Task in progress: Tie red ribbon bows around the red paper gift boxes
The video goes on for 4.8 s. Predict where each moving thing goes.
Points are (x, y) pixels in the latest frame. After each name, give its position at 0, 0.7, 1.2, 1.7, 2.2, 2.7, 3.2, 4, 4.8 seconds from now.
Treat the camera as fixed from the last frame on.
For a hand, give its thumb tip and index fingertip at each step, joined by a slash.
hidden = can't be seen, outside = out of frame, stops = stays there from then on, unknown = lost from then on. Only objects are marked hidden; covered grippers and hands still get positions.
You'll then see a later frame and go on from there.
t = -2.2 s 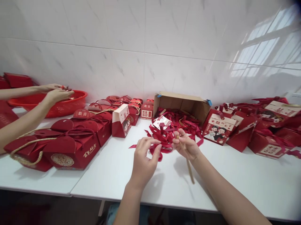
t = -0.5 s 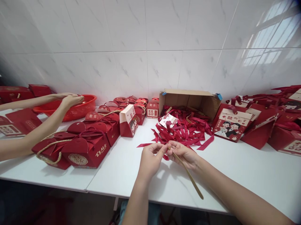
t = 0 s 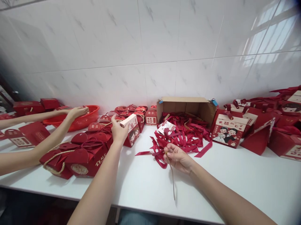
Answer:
gold ribbon strap: (173, 176) (160, 166) (161, 168) (162, 170) (163, 172) (147, 164) (130, 171) (148, 178) (155, 185)
red cartoon-couple gift box with cream flap: (130, 131) (153, 160) (154, 170) (155, 171) (161, 173) (164, 162) (158, 170) (163, 166) (162, 165)
left hand: (130, 123)/(115, 115) (150, 156)/(151, 155) (151, 159)/(153, 158) (154, 162)/(157, 162) (168, 176)/(157, 163) (154, 163)/(150, 162) (130, 170)/(113, 165) (151, 171)/(159, 166) (155, 180)/(162, 175)
right hand: (168, 156)/(169, 149) (164, 159)/(165, 162) (167, 165)/(162, 171) (166, 165)/(162, 170) (167, 167)/(172, 163) (171, 163)/(176, 162) (161, 184)/(166, 189) (164, 176)/(168, 178) (165, 175)/(168, 178)

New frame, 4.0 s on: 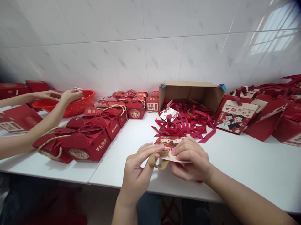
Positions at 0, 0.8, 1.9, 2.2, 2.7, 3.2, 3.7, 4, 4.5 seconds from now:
gold ribbon strap: (157, 162) (164, 169) (160, 166) (161, 164) (161, 159) (159, 141) outside outside outside
red cartoon-couple gift box with cream flap: (171, 150) (169, 148) (169, 149) (169, 147) (167, 144) (167, 144) outside outside outside
left hand: (158, 155)/(166, 150) (161, 164)/(170, 159) (165, 160)/(169, 156) (164, 157)/(169, 155) (163, 154)/(167, 153) (161, 150)/(153, 132) (148, 137)/(139, 128) (153, 138)/(144, 130) (175, 162)/(179, 162)
right hand: (171, 160)/(177, 162) (172, 159)/(177, 162) (171, 157)/(178, 162) (172, 156)/(178, 161) (170, 154)/(177, 157) (169, 140)/(170, 139) outside (299, 150)/outside (185, 128)/(184, 120)

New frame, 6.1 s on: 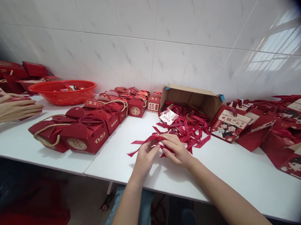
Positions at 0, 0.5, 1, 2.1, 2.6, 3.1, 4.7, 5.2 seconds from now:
red satin ribbon: (158, 140) (151, 136) (160, 131) (161, 142) (167, 147) (167, 150) (176, 147) hidden
red gift box with rounded flaps and red cord handles: (85, 136) (85, 136) (85, 136) (85, 136) (85, 136) (83, 135) (139, 139) (151, 135)
left hand: (160, 143)/(160, 136) (145, 134)/(148, 135) (136, 135)/(138, 136) (163, 146)/(158, 158) (97, 142)/(81, 143) (99, 139)/(67, 140) (136, 153)/(131, 127) (155, 153)/(130, 127)
right hand: (164, 149)/(157, 143) (166, 143)/(161, 141) (191, 122)/(187, 129) (168, 138)/(164, 140) (186, 125)/(184, 127) (183, 127)/(182, 129) (182, 120)/(181, 123) (199, 134)/(195, 144)

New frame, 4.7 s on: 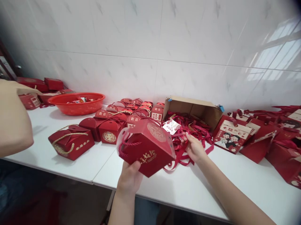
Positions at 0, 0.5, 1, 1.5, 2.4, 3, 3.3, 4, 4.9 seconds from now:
red satin ribbon: (181, 155) (190, 152) (179, 178) (208, 163) (190, 170) (195, 173) (195, 174) (185, 166) (191, 147)
red gift box with rounded flaps and red cord handles: (148, 148) (157, 144) (150, 141) (156, 159) (158, 159) (165, 169) stops
left hand: (146, 159)/(140, 136) (162, 160)/(139, 136) (156, 153)/(135, 136) (158, 171)/(143, 143) (157, 155)/(157, 146) (162, 162)/(165, 155) (162, 158)/(164, 159) (152, 151)/(151, 150) (147, 157)/(145, 153)
right hand: (185, 130)/(185, 133) (199, 143)/(196, 151) (178, 165)/(171, 177) (204, 131)/(198, 123) (164, 148)/(168, 145) (168, 156)/(170, 153) (167, 160)/(171, 156) (161, 151)/(163, 153) (185, 128)/(185, 132)

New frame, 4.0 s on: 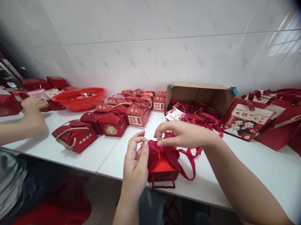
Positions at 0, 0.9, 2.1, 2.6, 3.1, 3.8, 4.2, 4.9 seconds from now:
red satin ribbon: (185, 159) (189, 140) (164, 156) (163, 155) (160, 151) (151, 147) (160, 151) (164, 151)
left hand: (148, 143)/(148, 142) (143, 149)/(142, 146) (145, 150)/(143, 146) (145, 143)/(147, 148) (135, 141)/(133, 150) (114, 144)/(114, 149) (135, 140)/(136, 140) (145, 147)/(143, 156)
right hand: (157, 144)/(160, 145) (182, 116)/(182, 121) (150, 149)/(162, 152) (149, 147)/(162, 149) (150, 144)/(162, 147) (151, 136)/(159, 140) (171, 139)/(178, 143) (180, 152)/(184, 156)

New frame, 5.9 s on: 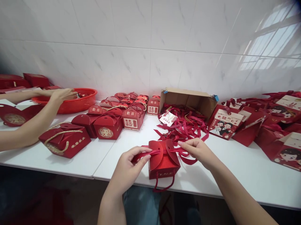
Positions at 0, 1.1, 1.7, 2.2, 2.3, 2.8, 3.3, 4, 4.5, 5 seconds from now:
red satin ribbon: (164, 151) (164, 145) (170, 144) (174, 145) (178, 147) (181, 139) (183, 136) (177, 120) (161, 122) (155, 129)
red gift box with rounded flaps and red cord handles: (163, 161) (168, 172) stops
left hand: (150, 154)/(151, 152) (147, 172)/(151, 177) (115, 141)/(115, 141) unknown
right hand: (178, 142)/(194, 152) (191, 161)/(181, 161) (209, 131)/(202, 129) (221, 103)/(210, 100) (223, 96)/(209, 97) (210, 74)/(196, 83) (207, 66)/(195, 77) (178, 76)/(182, 84) (187, 87)/(170, 100) (177, 118)/(166, 122)

